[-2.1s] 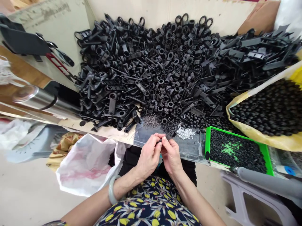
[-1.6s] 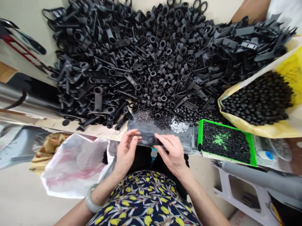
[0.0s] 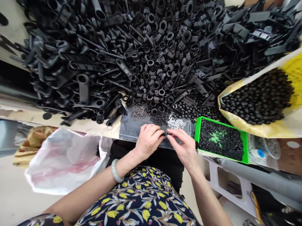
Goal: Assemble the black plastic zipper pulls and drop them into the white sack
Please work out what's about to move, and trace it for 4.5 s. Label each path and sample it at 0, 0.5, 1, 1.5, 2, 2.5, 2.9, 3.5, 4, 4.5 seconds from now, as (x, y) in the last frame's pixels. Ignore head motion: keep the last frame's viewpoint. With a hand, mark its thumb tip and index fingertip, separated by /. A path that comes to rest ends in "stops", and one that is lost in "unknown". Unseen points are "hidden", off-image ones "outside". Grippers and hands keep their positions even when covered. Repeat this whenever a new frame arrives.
right hand: (170, 136)/(167, 131) (164, 137)/(163, 131) (163, 135)/(165, 133) (166, 137)/(164, 130) (164, 137)/(163, 133) (164, 137)/(164, 136) (164, 136)/(164, 136) (174, 133)/(172, 130) (180, 133)/(176, 132) (170, 128)/(170, 132)

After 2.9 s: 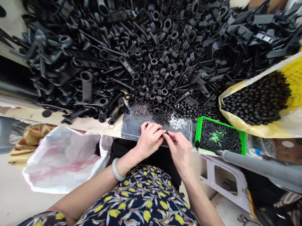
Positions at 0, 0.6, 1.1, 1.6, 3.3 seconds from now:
grey electric screwdriver: (260, 165) (260, 165) (260, 165) (260, 165) (222, 154)
left hand: (162, 135)/(166, 132) (168, 137)/(169, 135) stops
right hand: (166, 135)/(166, 135) (176, 133)/(174, 130) (182, 133)/(178, 131) (172, 128)/(172, 131) (196, 136)/(196, 134)

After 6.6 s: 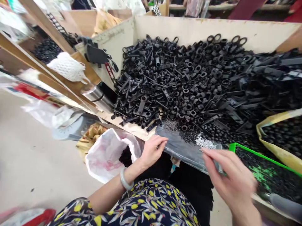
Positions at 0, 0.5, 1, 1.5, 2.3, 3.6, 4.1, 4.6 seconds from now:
left hand: (163, 140)/(166, 140) (151, 132)/(152, 128) (170, 137)/(171, 137) (172, 133)/(172, 133) (176, 133)/(176, 134) (184, 141)/(184, 146) (185, 140)/(183, 144) (183, 142)/(183, 149)

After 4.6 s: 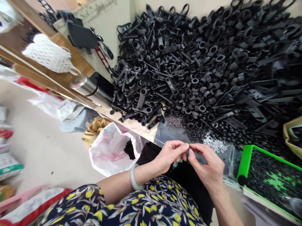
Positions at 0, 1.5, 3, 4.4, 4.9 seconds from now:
black plastic zipper pull: hidden (175, 139) (180, 149) (182, 150) (182, 151)
flat black plastic clip piece: hidden (193, 158) (200, 163) hidden hidden
left hand: (190, 146)/(189, 152) (176, 141)/(172, 142) (185, 142)/(183, 148) (184, 147)/(182, 149) (184, 147)/(183, 150)
right hand: (192, 151)/(191, 147) (188, 153)/(186, 151) (192, 156)/(190, 155) (187, 156)/(183, 151) (187, 156)/(184, 152)

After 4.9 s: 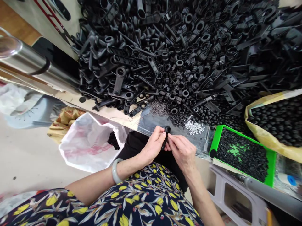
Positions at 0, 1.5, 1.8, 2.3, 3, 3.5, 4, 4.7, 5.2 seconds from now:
black plastic zipper pull: (166, 136) (164, 137) (162, 137) (166, 129) (168, 130) (169, 130) (171, 132) (171, 132) (171, 137)
left hand: (167, 132)/(166, 135) (167, 132)/(164, 135) (166, 131)/(165, 133) (171, 130)/(170, 123) (172, 131)/(171, 126) (175, 133)/(174, 128) (177, 134)/(177, 132) (173, 136)/(175, 135) (173, 140)/(175, 138)
right hand: (171, 139)/(167, 136) (171, 141)/(164, 141) (177, 140)/(169, 132) (197, 110)/(196, 108) (170, 139)/(171, 134) (171, 140)/(172, 135) (172, 141)/(172, 137) (172, 135)/(171, 127) (169, 142)/(166, 128)

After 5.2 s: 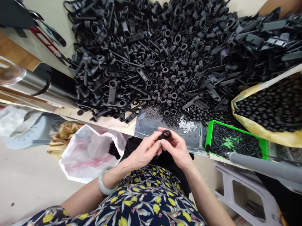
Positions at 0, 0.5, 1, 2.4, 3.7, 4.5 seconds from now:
black plastic zipper pull: (164, 136) (158, 137) (167, 135) (173, 134) (170, 132) hidden
left hand: (165, 139)/(168, 137) (155, 132)/(161, 130) (167, 137)/(171, 134) (171, 135)/(174, 133) (172, 135)/(172, 134) (173, 137)/(177, 134)
right hand: (162, 141)/(160, 129) (166, 136)/(162, 137) (185, 132)/(183, 131) (179, 134)/(177, 130) (176, 136)/(170, 130) (183, 133)/(182, 134)

